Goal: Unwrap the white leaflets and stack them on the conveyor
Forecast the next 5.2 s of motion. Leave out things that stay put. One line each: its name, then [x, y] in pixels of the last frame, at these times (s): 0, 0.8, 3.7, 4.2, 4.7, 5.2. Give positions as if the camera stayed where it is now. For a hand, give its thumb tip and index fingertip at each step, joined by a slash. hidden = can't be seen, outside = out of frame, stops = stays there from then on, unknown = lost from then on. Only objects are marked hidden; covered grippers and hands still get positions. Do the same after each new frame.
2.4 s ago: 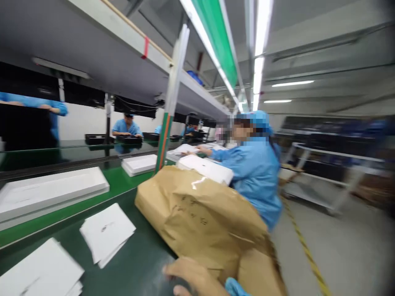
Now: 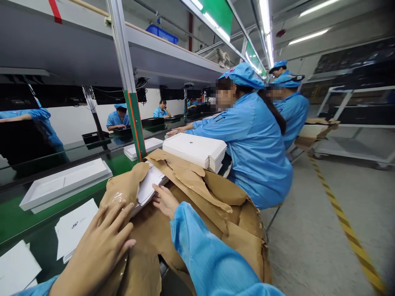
brown paper wrapper: [176, 226] [165, 215] [133, 225] [115, 220] [33, 247] [33, 247]
stack of white leaflets: [148, 186] [140, 180] [152, 196] [107, 218] outside outside
left hand: [136, 238]/[132, 229] [126, 232]/[126, 227] [108, 239]/[115, 235] [121, 255]/[128, 230] outside outside/[21, 267]
right hand: [153, 183]/[152, 185] [143, 183]/[149, 183] [160, 195]/[169, 183] unknown

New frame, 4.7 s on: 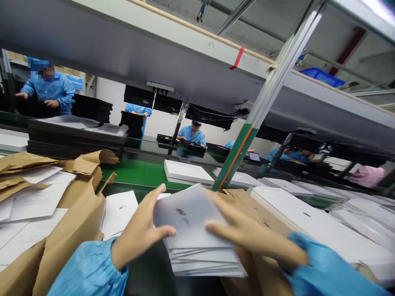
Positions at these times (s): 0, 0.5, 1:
stack of white leaflets: [194, 230] [170, 236] [176, 244]
left hand: [174, 222]/[162, 185] [159, 236]/[157, 219] [158, 258]/[158, 218]
right hand: [211, 224]/[198, 188] [180, 232]/[174, 191] [183, 247]/[191, 221]

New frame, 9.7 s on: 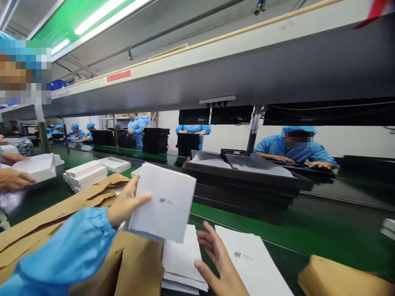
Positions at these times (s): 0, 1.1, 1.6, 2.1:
stack of white leaflets: [162, 202] outside [206, 292] [177, 240]
left hand: [153, 194]/[151, 177] outside/[180, 275] [176, 260]/[180, 255] [162, 263]/[165, 243]
right hand: [199, 254]/[204, 226] outside [222, 267]/[220, 262] [192, 240]/[194, 228]

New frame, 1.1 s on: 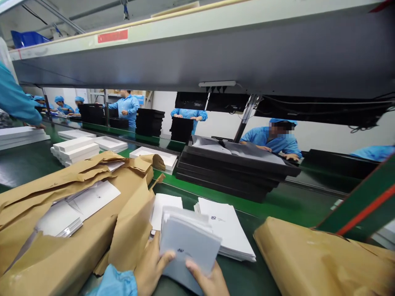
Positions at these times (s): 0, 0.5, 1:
stack of white leaflets: [187, 248] [187, 240] [166, 207]
left hand: [170, 245]/[167, 230] [165, 219]/[168, 217] [152, 223]/[155, 209]
right hand: [189, 257]/[189, 245] [202, 223]/[200, 221] [179, 206]/[181, 198]

